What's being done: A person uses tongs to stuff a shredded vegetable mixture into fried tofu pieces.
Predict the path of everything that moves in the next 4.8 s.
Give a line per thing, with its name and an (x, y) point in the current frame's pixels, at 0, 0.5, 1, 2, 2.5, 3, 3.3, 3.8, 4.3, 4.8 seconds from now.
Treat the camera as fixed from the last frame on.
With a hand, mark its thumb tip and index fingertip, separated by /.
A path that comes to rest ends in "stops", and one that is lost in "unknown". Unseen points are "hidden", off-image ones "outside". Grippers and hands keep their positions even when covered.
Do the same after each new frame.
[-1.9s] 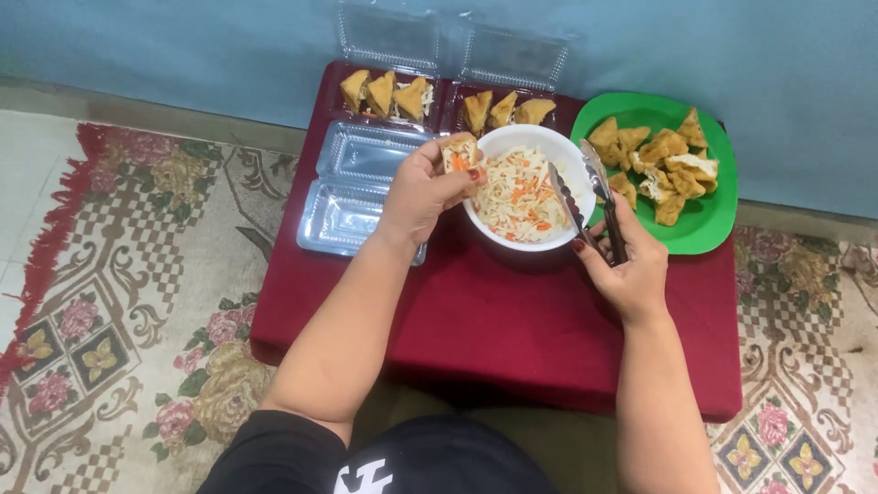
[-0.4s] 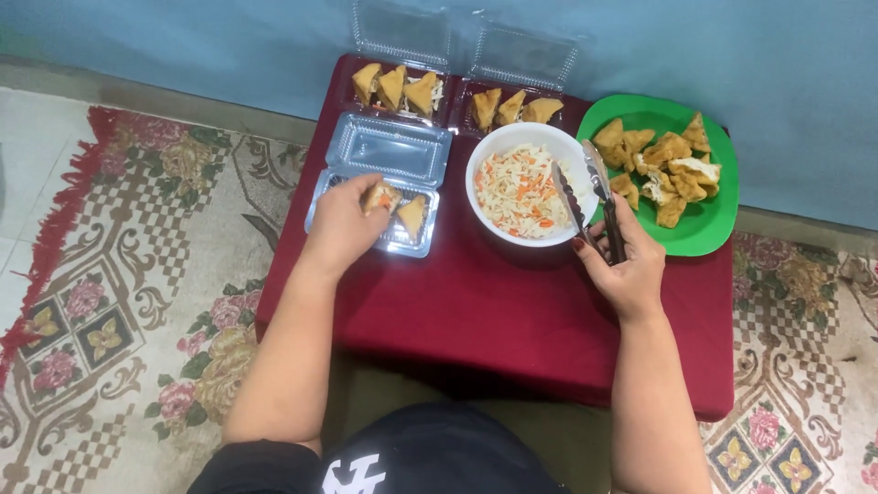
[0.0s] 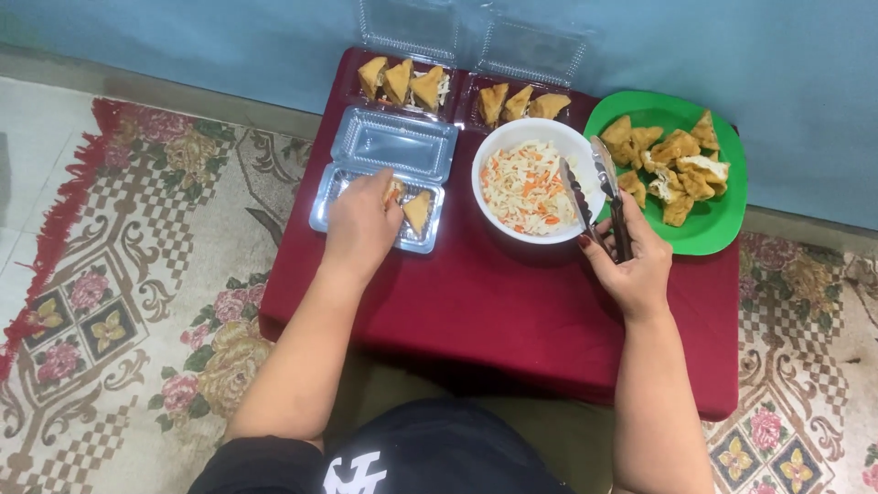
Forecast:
metal tongs with black grips: (599, 203) (600, 202) (599, 202) (600, 202) (602, 202) (622, 201) (621, 199) (621, 198) (620, 198) (733, 193)
left hand: (391, 202)/(391, 174) (393, 204)/(388, 177) (393, 206)/(389, 176) (384, 214)/(396, 183) (398, 216)/(399, 186) (361, 147)/(358, 188) (363, 139)/(370, 183) (595, 268)/(611, 246) (529, 209)/(538, 175) (514, 180)/(524, 155)
right hand: (581, 237)/(617, 193) (581, 236)/(616, 192) (582, 237)/(617, 193) (584, 237)/(619, 194) (583, 237)/(618, 195) (600, 231)/(642, 191) (598, 230)/(644, 190) (602, 228)/(644, 189) (602, 229)/(644, 192) (715, 233)/(733, 214)

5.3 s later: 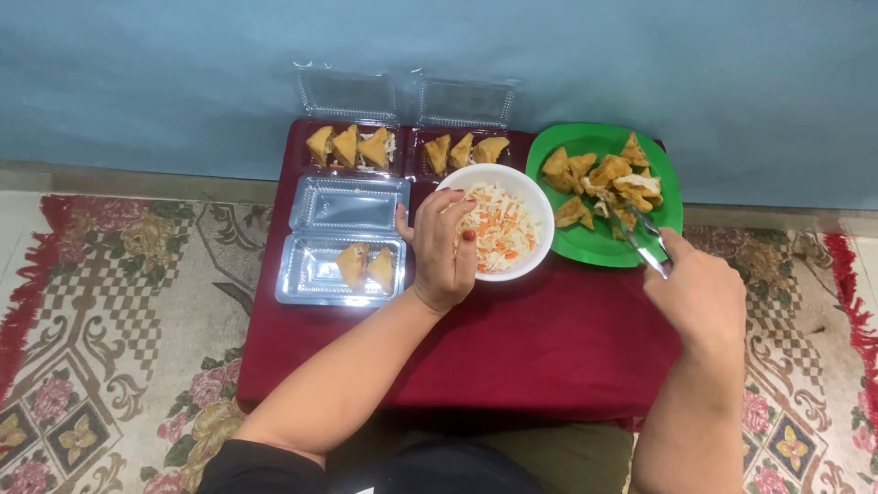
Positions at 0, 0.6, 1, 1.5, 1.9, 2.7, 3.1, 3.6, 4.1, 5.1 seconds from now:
metal tongs with black grips: (642, 239) (636, 253) (629, 234) (641, 228) (551, 248) (555, 238) (537, 241) (537, 215) (555, 226) (541, 216)
fried tofu triangle: (572, 213) (572, 213) (578, 208) (585, 202) (492, 221) (437, 182) (439, 185) (439, 186) (439, 186) (431, 181)
left hand: (466, 232)/(473, 208) (467, 233)/(474, 210) (467, 233)/(474, 209) (471, 234)/(473, 211) (488, 234)/(483, 198) (429, 195)/(429, 166) (433, 201)/(436, 170) (432, 199)/(434, 170) (433, 198)/(435, 171) (428, 193)/(425, 169)
right hand: (657, 272)/(660, 238) (651, 287)/(658, 233) (642, 266)/(640, 231) (655, 269)/(650, 229) (577, 286)/(565, 243) (577, 266)/(567, 222) (558, 260)/(555, 234) (564, 235)/(549, 213) (599, 248)/(579, 222) (569, 239)/(564, 216)

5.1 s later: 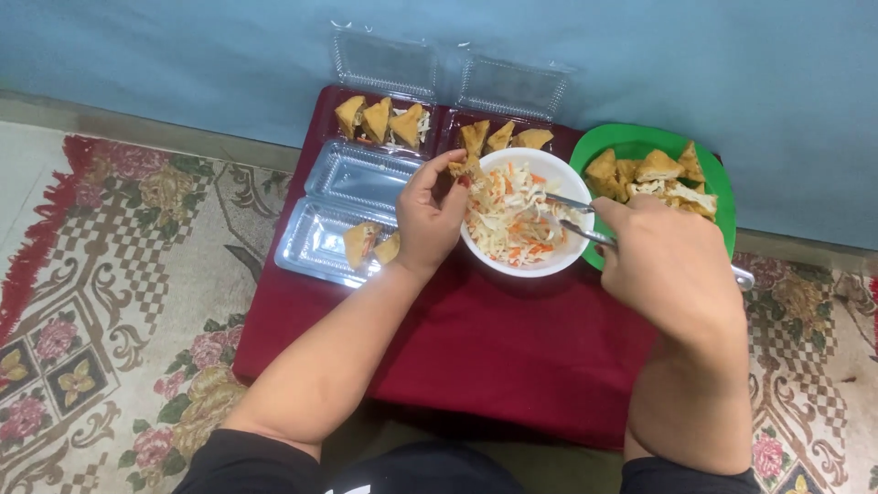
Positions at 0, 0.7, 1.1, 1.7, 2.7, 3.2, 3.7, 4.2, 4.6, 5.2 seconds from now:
metal tongs with black grips: (583, 222) (568, 222) (542, 203) (590, 222) (574, 239) (560, 233) (619, 209) (577, 211) (582, 193) (563, 241)
fried tofu triangle: (465, 169) (463, 168) (464, 170) (468, 172) (476, 167) (480, 177) (487, 182) (485, 184) (476, 174) (476, 173)
left hand: (460, 182)/(461, 154) (456, 184)/(459, 153) (459, 184)/(461, 155) (453, 183)/(460, 147) (469, 186)/(456, 133) (470, 199)/(475, 155) (483, 200)/(477, 165) (483, 204)/(474, 170) (481, 202)/(454, 166) (474, 198)/(476, 158)
right hand: (612, 252)/(609, 227) (599, 233)/(602, 222) (561, 218)/(561, 203) (627, 254)/(607, 202) (624, 266)/(583, 214) (593, 259)/(577, 227) (655, 246)/(638, 193) (615, 257)/(603, 196) (603, 218)/(609, 178) (597, 280)/(588, 236)

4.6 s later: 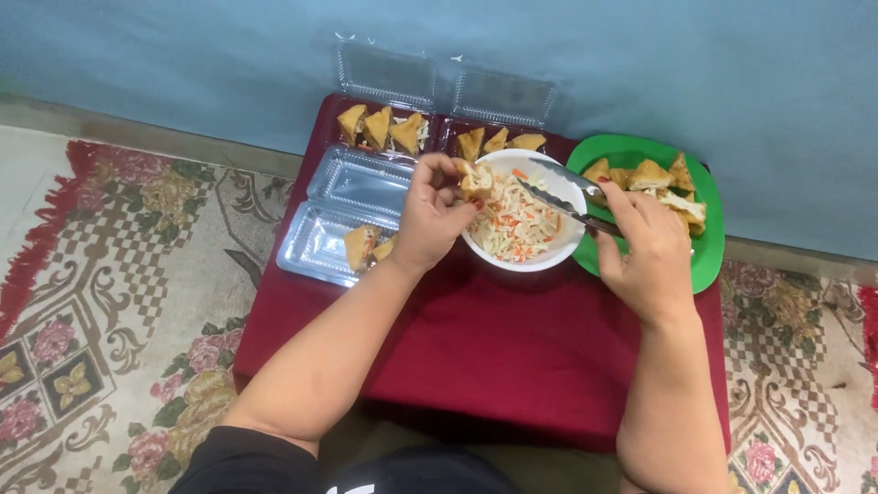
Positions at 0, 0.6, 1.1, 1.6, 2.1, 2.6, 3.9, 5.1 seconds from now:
metal tongs with black grips: (576, 199) (558, 245) (567, 233) (565, 234) (579, 243) (564, 245) (554, 295) (573, 290)
fried tofu triangle: (475, 180) (475, 179) (462, 202) (471, 215) (473, 218) (480, 228) (480, 266) (475, 257)
white bowl of shredded vegetables: (523, 210) (523, 210) (523, 210) (523, 210) (523, 210) (523, 210) (529, 266) (525, 268)
left hand: (480, 207)/(454, 172) (473, 203)/(475, 165) (465, 209)/(475, 196) (476, 219)/(484, 209) (478, 220)/(484, 210) (481, 226)/(490, 223) (484, 272)/(485, 261) (478, 257)/(493, 241)
right hand: (596, 223)/(602, 184) (591, 283)/(582, 241) (604, 267)/(588, 229) (588, 267)/(579, 222) (599, 275)/(588, 234) (583, 273)/(570, 234) (569, 351)/(566, 299) (606, 347)/(605, 284)

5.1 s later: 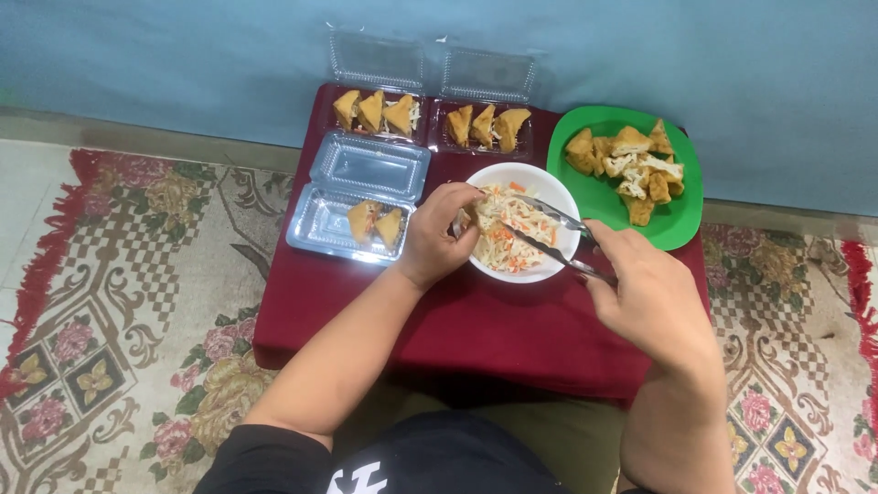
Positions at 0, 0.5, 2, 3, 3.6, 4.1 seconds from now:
metal tongs with black grips: (560, 239) (585, 231) (548, 251) (522, 224) (546, 233) (565, 218)
fried tofu triangle: (469, 214) (467, 215) (469, 189) (466, 191) (457, 200) (455, 203)
left hand: (472, 216)/(484, 197) (469, 217)/(481, 198) (471, 213)/(457, 167) (474, 218)/(461, 170) (453, 192)/(450, 181) (450, 197)/(446, 182)
right hand: (593, 286)/(588, 230) (609, 269)/(604, 226) (576, 284)/(572, 252) (543, 260)/(537, 221) (565, 271)/(562, 233) (584, 257)/(588, 217)

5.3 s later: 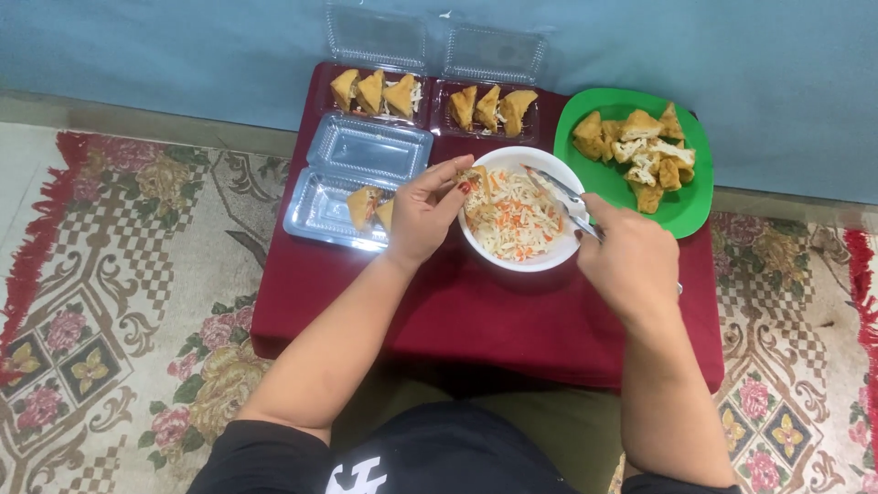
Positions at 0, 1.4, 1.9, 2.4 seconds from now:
metal tongs with black grips: (567, 203) (583, 214) (558, 238) (537, 229)
left hand: (467, 189)/(469, 158) (462, 187)/(458, 164) (447, 187)/(447, 157) (452, 185)/(450, 151)
right hand: (588, 237)/(585, 200) (585, 250)/(598, 211) (585, 269)/(574, 229) (563, 259)/(548, 224)

